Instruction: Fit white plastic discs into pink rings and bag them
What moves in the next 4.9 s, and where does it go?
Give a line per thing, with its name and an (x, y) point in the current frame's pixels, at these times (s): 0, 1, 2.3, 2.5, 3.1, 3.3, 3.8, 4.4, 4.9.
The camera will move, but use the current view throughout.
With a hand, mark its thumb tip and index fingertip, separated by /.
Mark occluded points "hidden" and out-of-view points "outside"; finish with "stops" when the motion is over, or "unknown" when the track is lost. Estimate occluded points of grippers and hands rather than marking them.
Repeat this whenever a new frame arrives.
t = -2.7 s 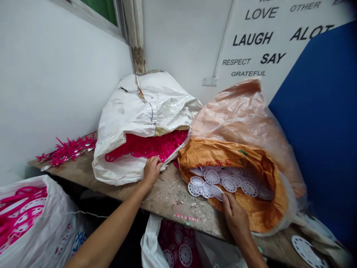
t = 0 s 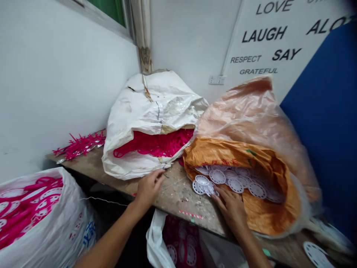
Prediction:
white perforated plastic disc: (211, 191) (195, 215) hidden hidden hidden hidden hidden hidden hidden
white perforated plastic disc: hidden (218, 197) (211, 190) (211, 191) (212, 206) (198, 224) (201, 232) hidden hidden
pink spoked plastic ring: hidden hidden hidden hidden (188, 208) (196, 224) (200, 228) hidden hidden
left hand: (164, 178)/(166, 173) (190, 215)/(189, 206) (158, 159)/(161, 157) (159, 153)/(159, 149) (185, 207)/(183, 197) (197, 222)/(195, 211) (202, 238)/(199, 221) (165, 177)/(167, 173) (162, 155)/(163, 150)
right hand: (214, 194)/(215, 187) (207, 218)/(201, 207) (211, 198)/(211, 190) (211, 197)/(211, 189) (220, 206)/(216, 196) (207, 224)/(202, 209) (209, 231)/(203, 218) (207, 188)/(207, 184) (209, 188)/(211, 177)

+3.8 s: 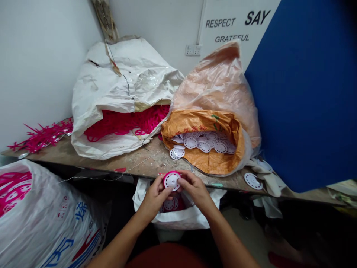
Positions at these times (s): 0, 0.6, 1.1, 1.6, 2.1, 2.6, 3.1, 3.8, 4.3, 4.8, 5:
white perforated plastic disc: hidden (178, 151) (183, 150) (167, 174) (168, 186) (168, 186) (162, 185) hidden hidden hidden hidden
pink spoked plastic ring: hidden (134, 129) (139, 128) (155, 177) (167, 181) (168, 181) (161, 184) hidden hidden hidden hidden
white perforated plastic disc: (176, 153) (176, 153) (176, 153) (176, 153) (176, 153) (176, 153) (176, 153) (172, 156) (173, 156) (177, 168) (176, 174)
pink spoked plastic ring: hidden hidden hidden hidden hidden hidden hidden (128, 132) (131, 139) (166, 166) (165, 170)
left hand: (172, 185)/(172, 176) (141, 149)/(143, 146) (139, 132)/(139, 127) (158, 177)/(158, 170) (164, 181)/(166, 175) (166, 183)/(167, 175) (160, 192)/(162, 185) (126, 135)/(127, 131) (137, 142)/(134, 144) (167, 176)/(166, 168) (164, 177)/(164, 175)
right hand: (178, 180)/(174, 173) (180, 152)/(181, 150) (182, 152)/(184, 144) (172, 174)/(172, 159) (173, 182)/(167, 173) (174, 180)/(169, 177) (168, 176)/(165, 168) (173, 157)/(173, 150) (175, 157)/(175, 150) (178, 168)/(178, 167) (177, 175)/(176, 169)

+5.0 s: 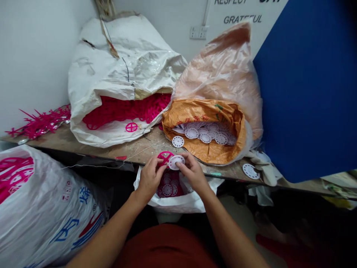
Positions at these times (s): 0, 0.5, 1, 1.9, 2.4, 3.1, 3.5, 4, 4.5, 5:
white perforated plastic disc: (177, 162) (177, 168) (169, 173) (155, 180) hidden hidden hidden hidden hidden hidden
pink spoked plastic ring: (166, 159) (168, 167) (168, 171) (155, 178) hidden hidden hidden hidden hidden hidden
white perforated plastic disc: (178, 141) (178, 141) (178, 141) (178, 141) (179, 141) (170, 167) (168, 170) hidden hidden hidden
pink spoked plastic ring: (132, 127) (132, 127) (132, 127) (132, 127) (129, 125) (169, 161) (167, 167) hidden hidden hidden
left hand: (165, 165)/(165, 163) (165, 168)/(165, 162) (167, 170)/(170, 165) (147, 156)/(149, 149) (130, 131)/(132, 130) (166, 162)/(170, 157) (170, 171)/(167, 163) (149, 152)/(150, 144) (142, 118)/(146, 112) (143, 142)/(143, 139)
right hand: (178, 163)/(177, 158) (178, 166)/(180, 164) (175, 171)/(170, 163) (178, 143)/(179, 137) (180, 139)/(181, 137) (175, 161)/(170, 159) (173, 170)/(171, 162) (193, 136)/(194, 130) (191, 137)/(193, 132) (192, 135)/(193, 135)

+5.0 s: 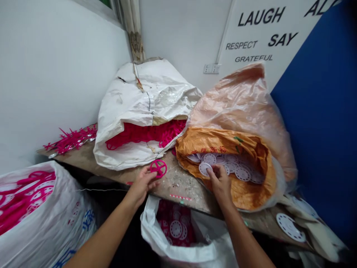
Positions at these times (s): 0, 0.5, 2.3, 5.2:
white perforated plastic disc: (205, 169) (184, 205) hidden hidden
pink spoked plastic ring: (158, 169) (182, 207) hidden hidden
left hand: (157, 171)/(157, 167) (182, 202)/(183, 192) unknown
right hand: (208, 169)/(210, 168) (192, 203)/(187, 195) unknown

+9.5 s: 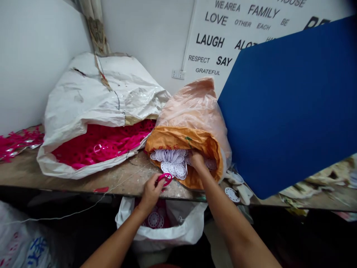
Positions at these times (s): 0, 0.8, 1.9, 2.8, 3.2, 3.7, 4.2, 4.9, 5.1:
pink spoked plastic ring: (164, 179) (154, 228) (158, 204) hidden hidden hidden hidden hidden hidden
white perforated plastic disc: hidden hidden (184, 178) (183, 177) (181, 172) (189, 174) (160, 196) (159, 204) (159, 212)
pink spoked plastic ring: hidden hidden hidden hidden hidden (107, 155) (158, 193) (159, 202) (159, 211)
left hand: (164, 180)/(167, 177) (155, 227)/(156, 230) (156, 207)/(160, 199) (144, 198)/(147, 187) (107, 149)/(109, 142) (118, 158)/(118, 157) (156, 191)/(159, 187) (161, 210)/(160, 199) (152, 206)/(153, 190)
right hand: (186, 153)/(187, 149) (189, 183)/(185, 184) (166, 204)/(160, 199) (181, 182)/(181, 175) (184, 180)/(184, 174) (193, 175)/(192, 173) (168, 194)/(164, 189) (166, 208)/(163, 199) (178, 182)/(177, 178)

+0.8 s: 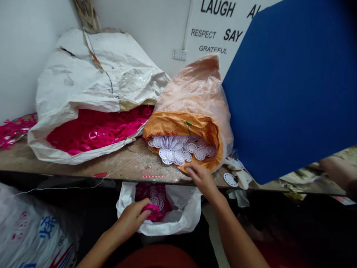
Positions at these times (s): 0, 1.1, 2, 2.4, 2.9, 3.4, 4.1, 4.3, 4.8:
pink spoked plastic ring: (151, 211) (154, 190) hidden hidden hidden hidden hidden hidden hidden
white perforated plastic disc: hidden (181, 164) (180, 164) (179, 159) (187, 161) (156, 182) (155, 189) (155, 197) hidden
pink spoked plastic ring: hidden hidden hidden hidden (100, 142) (154, 179) (155, 188) (155, 196) hidden
left hand: (152, 210)/(153, 212) (151, 192)/(156, 185) (140, 183)/(143, 173) (102, 137)/(103, 129) (111, 145)/(112, 144) (151, 177)/(156, 173) (157, 194)/(157, 185) (148, 191)/(149, 176) (98, 138)/(107, 135)
right hand: (186, 170)/(182, 171) (162, 189)/(156, 185) (178, 169)/(178, 162) (182, 167)/(182, 161) (190, 161)/(190, 160) (164, 179)/(160, 175) (162, 193)/(160, 184) (175, 168)/(175, 165) (179, 161)/(182, 155)

